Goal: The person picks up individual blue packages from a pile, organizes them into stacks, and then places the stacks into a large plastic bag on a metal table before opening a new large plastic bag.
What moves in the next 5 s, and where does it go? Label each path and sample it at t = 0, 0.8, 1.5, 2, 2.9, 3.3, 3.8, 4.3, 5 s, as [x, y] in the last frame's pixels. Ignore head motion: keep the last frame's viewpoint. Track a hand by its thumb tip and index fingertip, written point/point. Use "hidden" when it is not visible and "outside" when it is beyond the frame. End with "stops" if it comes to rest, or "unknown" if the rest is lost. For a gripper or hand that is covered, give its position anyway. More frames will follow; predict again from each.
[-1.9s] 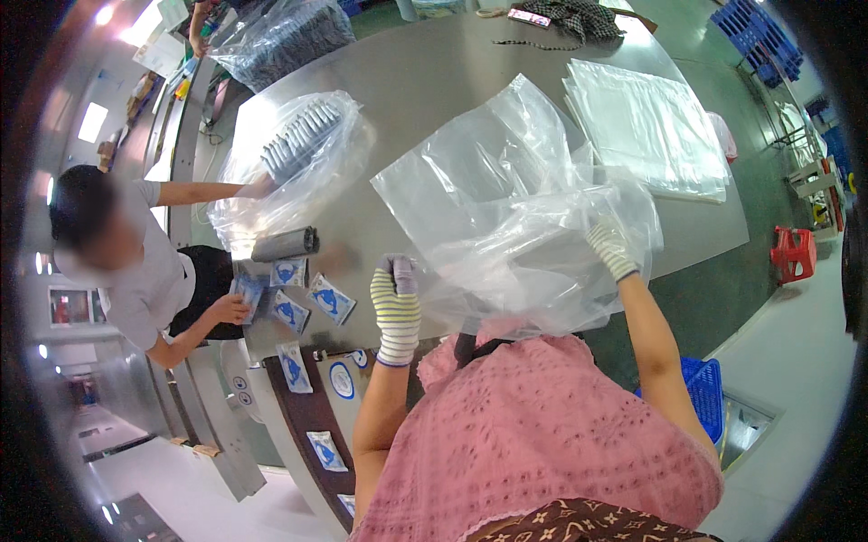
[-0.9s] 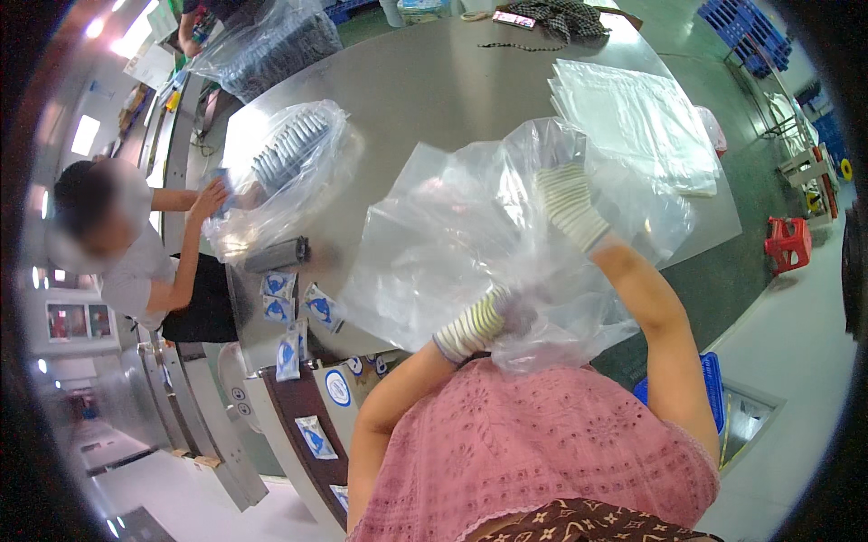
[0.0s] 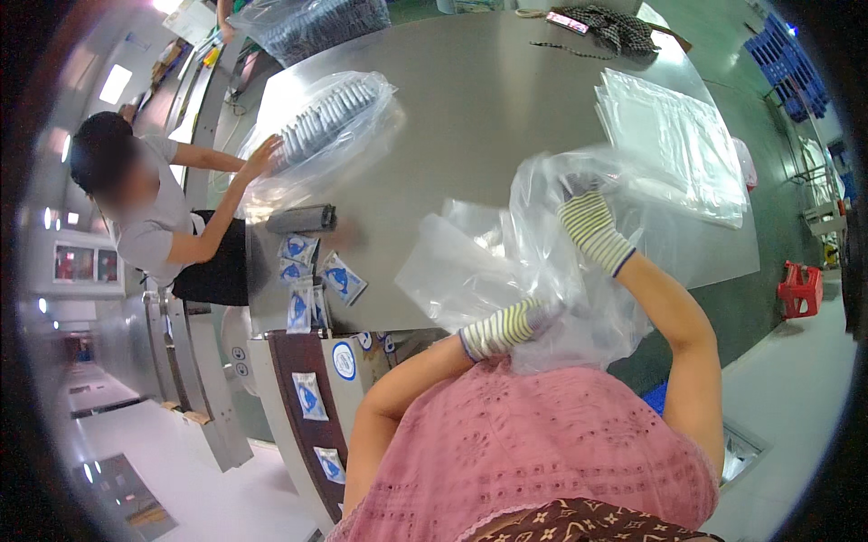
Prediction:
large clear plastic bag: [536, 257] [502, 222] [483, 233] [518, 222] [512, 213] [505, 209] [494, 185] [526, 251] [500, 221]
left hand: [553, 309]/[560, 313] [483, 253]/[471, 215] [445, 222]/[422, 198] [439, 210]/[437, 200] [486, 260]/[475, 247] [406, 191]/[409, 189] [415, 203]/[435, 191] [418, 225]/[411, 200] [475, 146]/[468, 136]
right hand: [567, 213]/[562, 195] [588, 190]/[588, 204] [584, 223]/[558, 234] [576, 217]/[586, 199] [510, 240]/[518, 217] [562, 279]/[568, 257] [510, 252]/[508, 241] [546, 314]/[555, 299] [526, 353]/[536, 345]

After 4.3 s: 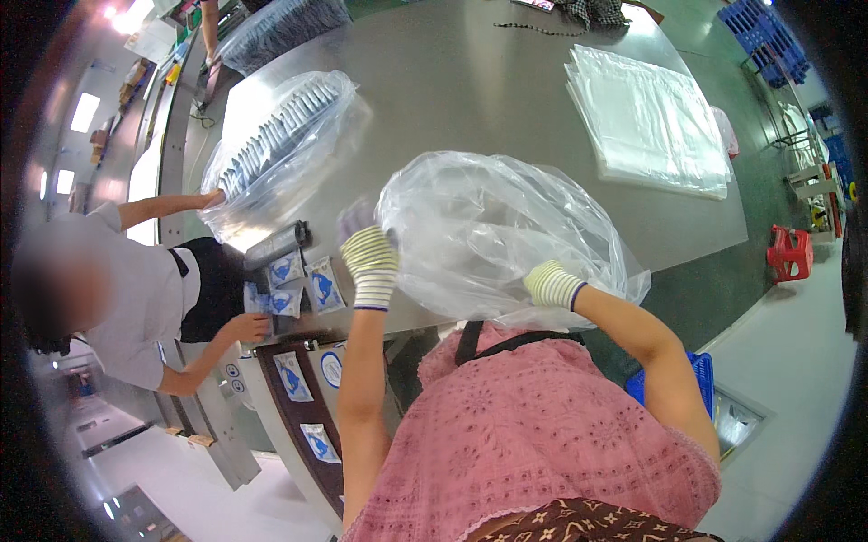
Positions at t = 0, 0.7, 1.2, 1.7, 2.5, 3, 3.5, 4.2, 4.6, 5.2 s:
large clear plastic bag: [502, 241] [471, 213] [482, 210] [504, 205] [477, 209] [489, 202] [486, 217] [477, 219] [474, 227] [465, 190]
left hand: [387, 229]/[376, 204] [438, 138]/[431, 128] [474, 309]/[467, 307] [520, 293]/[524, 278] [475, 290]/[467, 283] [407, 224]/[395, 219] [507, 327]/[488, 312] [442, 243]/[435, 223] [453, 146]/[449, 126] [372, 117]/[374, 121]
right hand: [529, 303]/[536, 287] [513, 345]/[522, 335] [503, 212]/[509, 197] [509, 197]/[517, 187] [482, 220]/[482, 215] [519, 277]/[511, 262] [505, 217]/[509, 196] [520, 248]/[519, 227] [511, 155]/[527, 133] [471, 232]/[454, 204]

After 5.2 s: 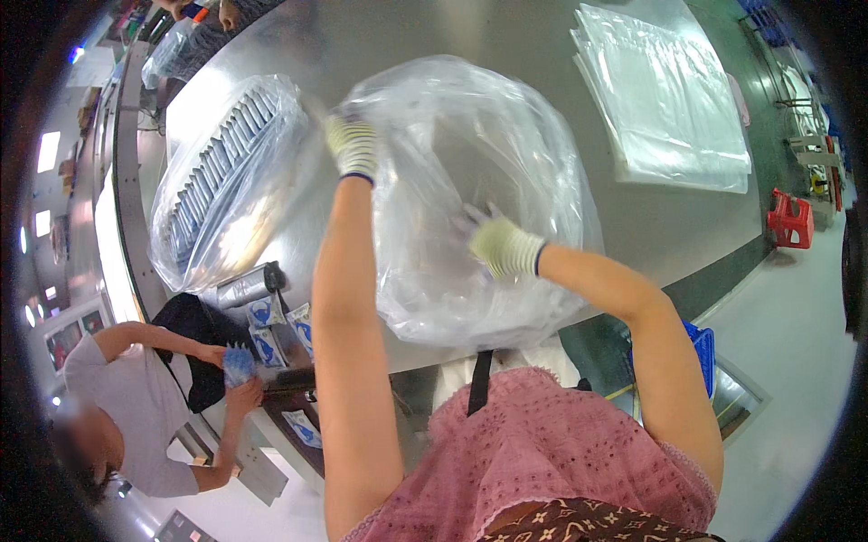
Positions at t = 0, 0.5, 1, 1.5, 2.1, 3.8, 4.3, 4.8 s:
large clear plastic bag: [468, 203] [465, 206] [463, 236] [464, 226] [452, 232] [452, 240] [457, 246] [456, 239]
left hand: [343, 113]/[347, 117] [521, 318]/[510, 276] [492, 300]/[496, 285] [484, 297]/[502, 269] [468, 289]/[478, 268] [471, 237]/[468, 200] [532, 347]/[519, 306] [410, 225]/[396, 202]
right hand: [477, 256]/[455, 221] [613, 218]/[611, 206] [576, 283]/[556, 276] [532, 297]/[515, 295] [578, 295]/[581, 289] [531, 166]/[531, 168] [556, 249]/[593, 212] [555, 271]/[557, 268]

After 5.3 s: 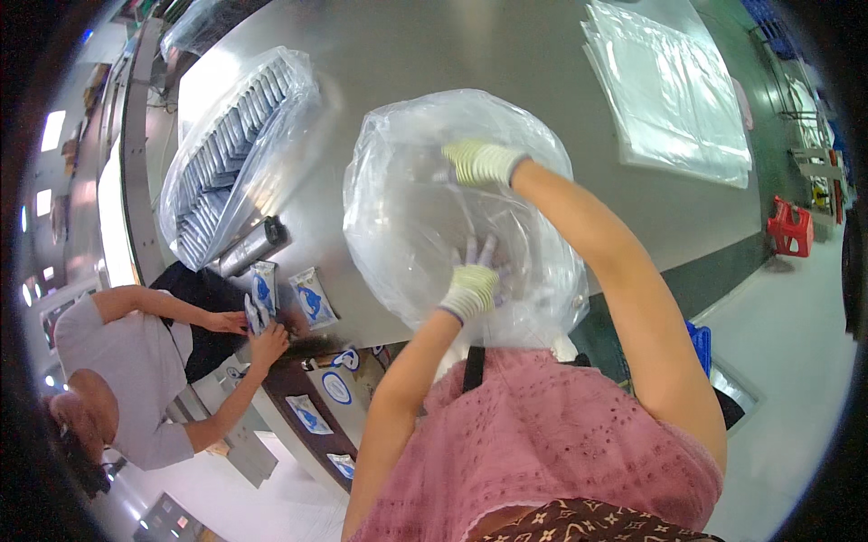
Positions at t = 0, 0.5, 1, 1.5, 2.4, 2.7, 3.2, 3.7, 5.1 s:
large clear plastic bag: [464, 217] [476, 195] [466, 194] [479, 188] [486, 198] [470, 151] [448, 154] [477, 212] [468, 192]
left hand: [501, 297]/[509, 267] [420, 203]/[386, 175] [366, 187]/[349, 179] [517, 322]/[491, 306] [516, 334]/[511, 320] [450, 234]/[472, 225] [400, 218]/[417, 211] [498, 336]/[495, 311] [489, 254]/[491, 226]
right hand: [443, 179]/[441, 153] [481, 189]/[459, 155] [481, 156]/[478, 119] [486, 214]/[476, 156] [615, 249]/[616, 243] [563, 254]/[526, 258] [522, 257]/[524, 254] [615, 213]/[618, 196] [447, 122]/[447, 90]

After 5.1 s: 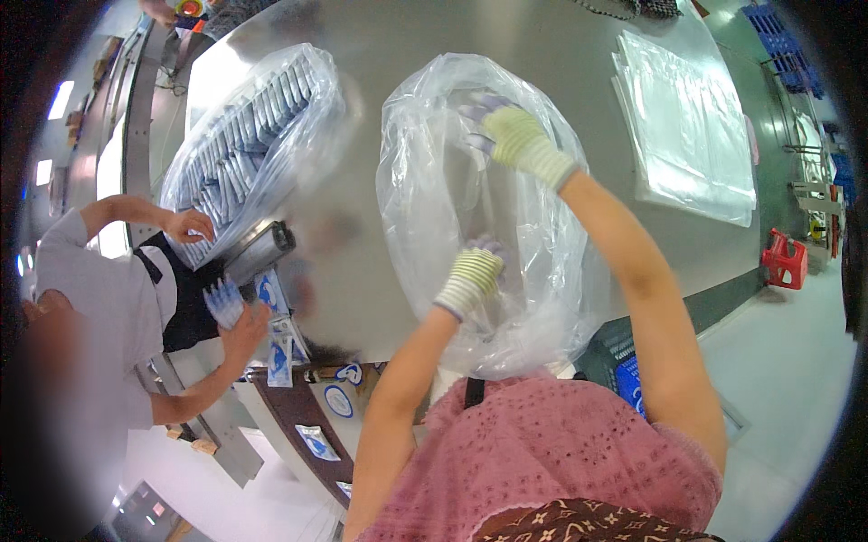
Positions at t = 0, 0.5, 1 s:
left hand: [500, 278]/[504, 251] [441, 224]/[411, 204] [550, 356]/[541, 345]
right hand: [473, 145]/[475, 111] [567, 211]/[568, 207] [542, 337]/[555, 301]

